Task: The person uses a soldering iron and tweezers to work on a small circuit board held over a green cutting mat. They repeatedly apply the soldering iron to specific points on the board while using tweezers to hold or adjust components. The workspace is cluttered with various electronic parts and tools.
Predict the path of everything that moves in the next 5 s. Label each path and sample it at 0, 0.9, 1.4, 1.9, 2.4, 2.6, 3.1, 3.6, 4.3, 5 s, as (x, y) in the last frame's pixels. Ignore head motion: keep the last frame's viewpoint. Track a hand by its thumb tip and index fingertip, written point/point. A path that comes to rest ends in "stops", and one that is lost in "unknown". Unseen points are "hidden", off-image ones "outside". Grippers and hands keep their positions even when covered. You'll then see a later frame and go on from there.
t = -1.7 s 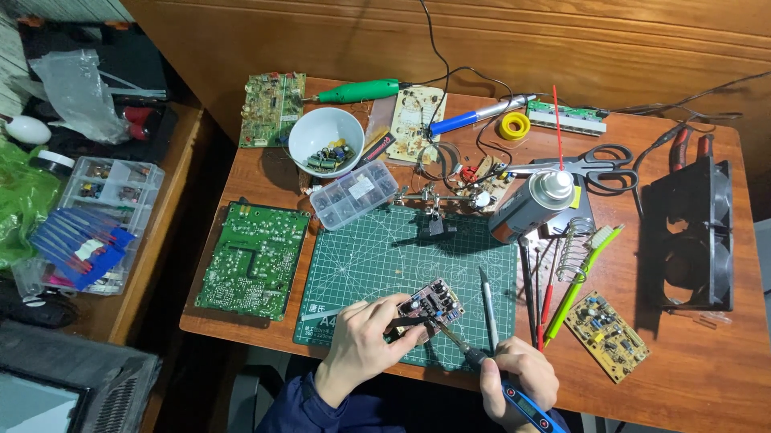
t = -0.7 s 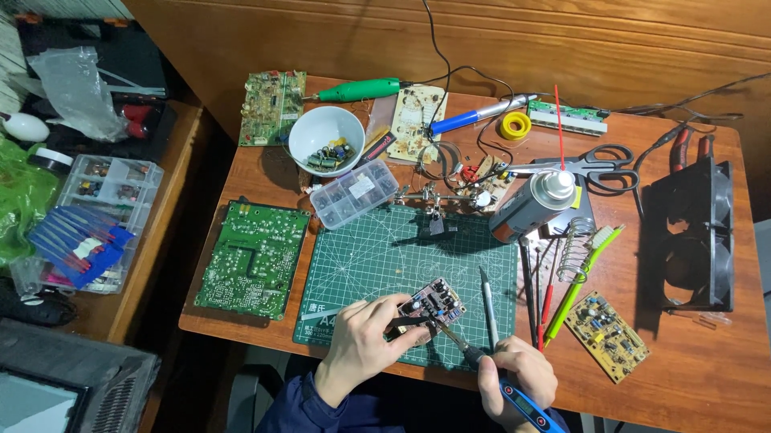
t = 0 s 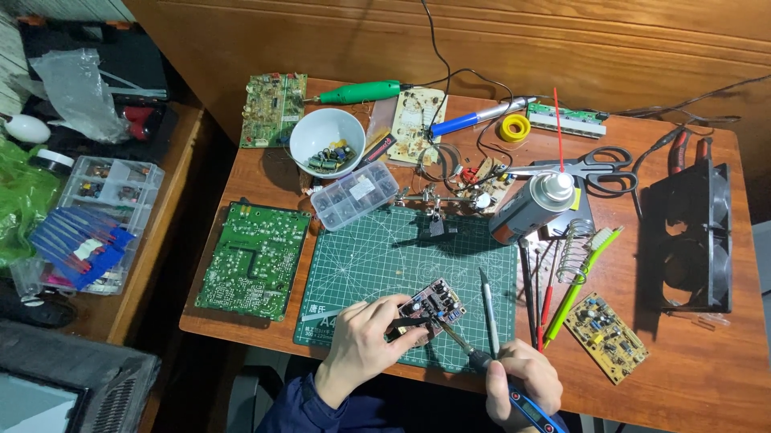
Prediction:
left hand: (426, 329)/(408, 303) (425, 338)/(401, 319) (428, 340)/(410, 296) (428, 340)/(401, 318) (429, 341)/(395, 328) (429, 342)/(395, 329) (430, 343)/(395, 328) (431, 341)/(391, 332) (428, 339)/(393, 328) (429, 339)/(395, 327)
right hand: (494, 357)/(496, 374) (502, 364)/(502, 378) (504, 368)/(503, 383) (491, 367)/(496, 387) (495, 365)/(498, 386) (489, 363)/(496, 384) (490, 365)/(497, 389) (491, 366)/(498, 390) (494, 365)/(499, 386) (491, 360)/(496, 381)

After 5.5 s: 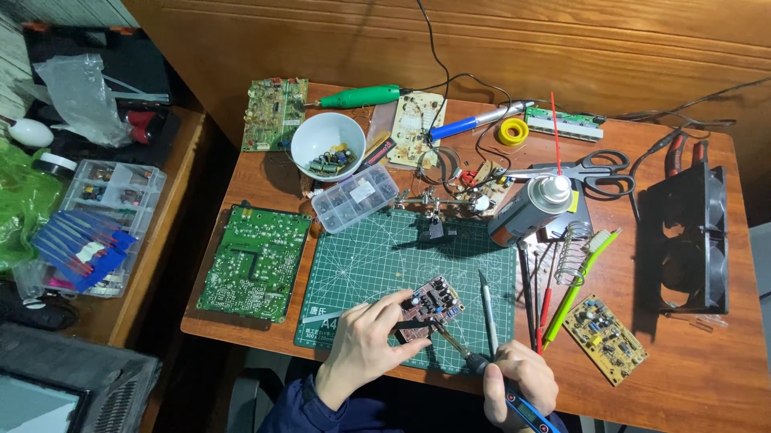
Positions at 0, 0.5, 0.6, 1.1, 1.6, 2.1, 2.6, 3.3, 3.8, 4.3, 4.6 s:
right hand: (490, 359)/(495, 381) (490, 360)/(495, 380) (490, 359)/(495, 380) (488, 359)/(492, 378) (488, 358)/(492, 376) (487, 357)/(490, 376) (484, 355)/(490, 374) (500, 364)/(499, 376) (507, 367)/(503, 376) (496, 367)/(500, 390) (494, 365)/(497, 386)

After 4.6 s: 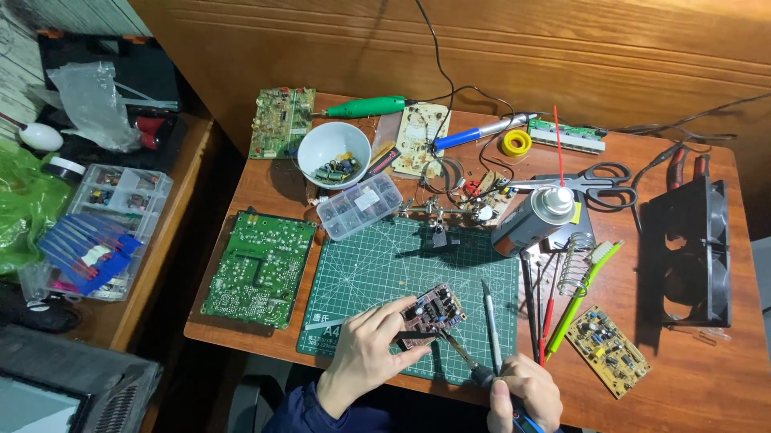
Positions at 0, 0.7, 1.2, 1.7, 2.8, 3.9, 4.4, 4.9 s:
blue and black soldering iron: (502, 396) (498, 394) (496, 394) (515, 385) (493, 386) stops
right hand: (497, 375)/(500, 397) (493, 374)/(497, 396) (490, 377)/(490, 395) (505, 383)/(512, 364) (485, 364)/(492, 385) (481, 369)/(487, 392) (481, 370)/(485, 394) (479, 371)/(480, 394)

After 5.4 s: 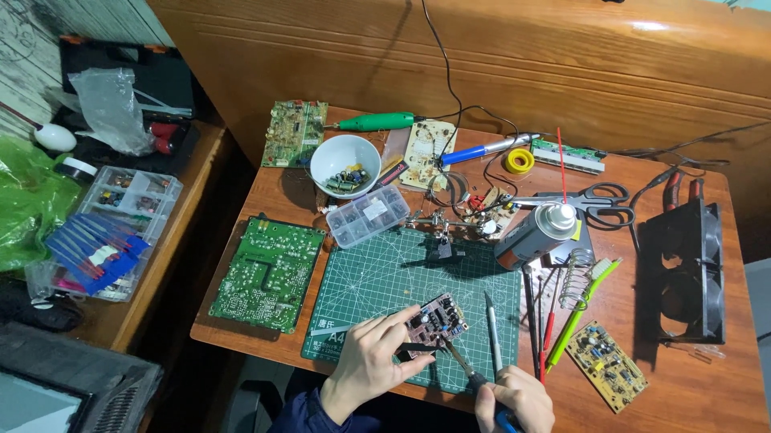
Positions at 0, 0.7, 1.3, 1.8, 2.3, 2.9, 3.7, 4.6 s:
left hand: (432, 355)/(397, 351) (432, 355)/(399, 350) (432, 354)/(397, 350) (430, 352)/(398, 348) (429, 350)/(397, 349) (429, 351)/(397, 349) (430, 351)/(398, 349) (433, 359)/(414, 320)

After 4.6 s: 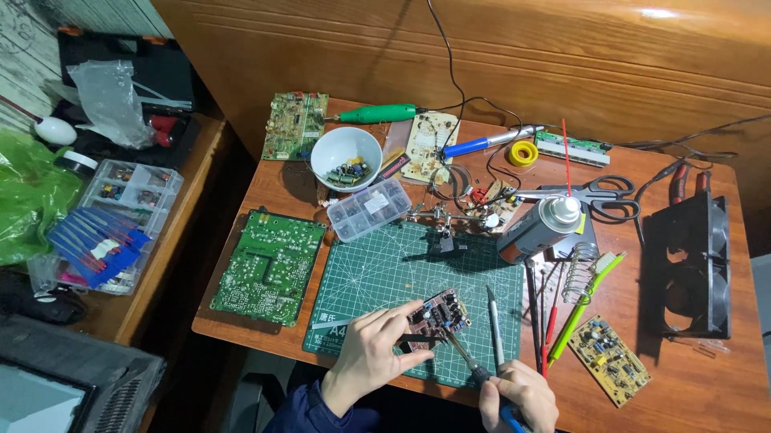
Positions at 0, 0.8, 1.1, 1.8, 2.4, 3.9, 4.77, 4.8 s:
blue and black soldering iron: (496, 395) (512, 389) (520, 391) (522, 390) (504, 388) (496, 382) stops
left hand: (435, 353)/(415, 314) (435, 355)/(402, 337) (434, 350)/(402, 337) (431, 348)/(403, 337) (435, 353)/(417, 315) (435, 354)/(411, 326) stops
right hand: (486, 377)/(490, 388) (512, 381)/(518, 376) (524, 376)/(525, 382) (522, 373)/(523, 388) (497, 369)/(501, 389) (491, 365)/(492, 389) stops

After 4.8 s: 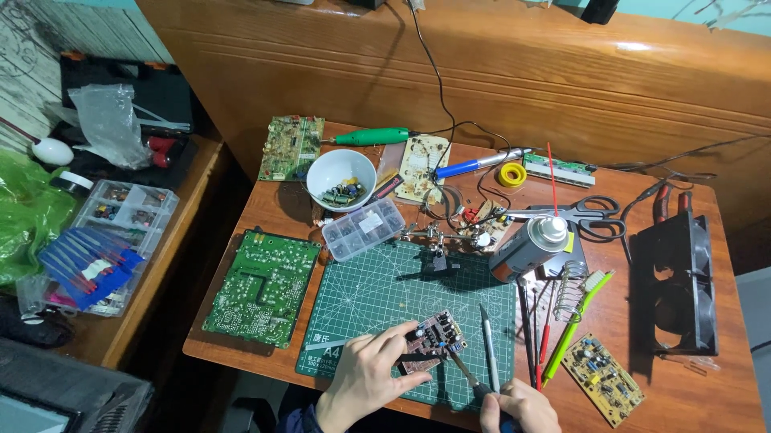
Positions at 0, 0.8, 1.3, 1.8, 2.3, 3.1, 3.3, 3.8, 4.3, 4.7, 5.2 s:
small brown circuit board: (430, 343) (430, 342) (430, 341) (427, 340) (426, 341) (422, 339) (416, 333) (393, 302) (386, 299) (403, 302) (416, 313)
blue and black soldering iron: (492, 403) (489, 402) (485, 403) (482, 405) (476, 406) (474, 408) (495, 403) (501, 381) (477, 382) (542, 388) (576, 400)
black tweezers: (414, 357) (413, 360) (412, 361) (411, 362) (410, 360) (409, 354) (402, 345) (367, 309) (346, 307) (363, 306) (379, 312)
left hand: (429, 377)/(404, 352) (430, 375)/(398, 360) (429, 375)/(397, 361) (429, 373)/(395, 361) (426, 370)/(395, 359) (427, 369)/(395, 353) (420, 359)/(390, 339) (404, 329)/(375, 293) (394, 329)/(365, 290) (405, 333)/(381, 291) (418, 343)/(394, 297)
right hand: (486, 386)/(489, 409) (483, 387)/(477, 403) (481, 388)/(479, 403) (473, 391)/(473, 401) (466, 392)/(471, 406) (469, 395)/(468, 411) (493, 397)/(499, 397) (486, 387)/(496, 356) (458, 390)/(460, 361) (529, 402)/(537, 388) (559, 387)/(573, 373)

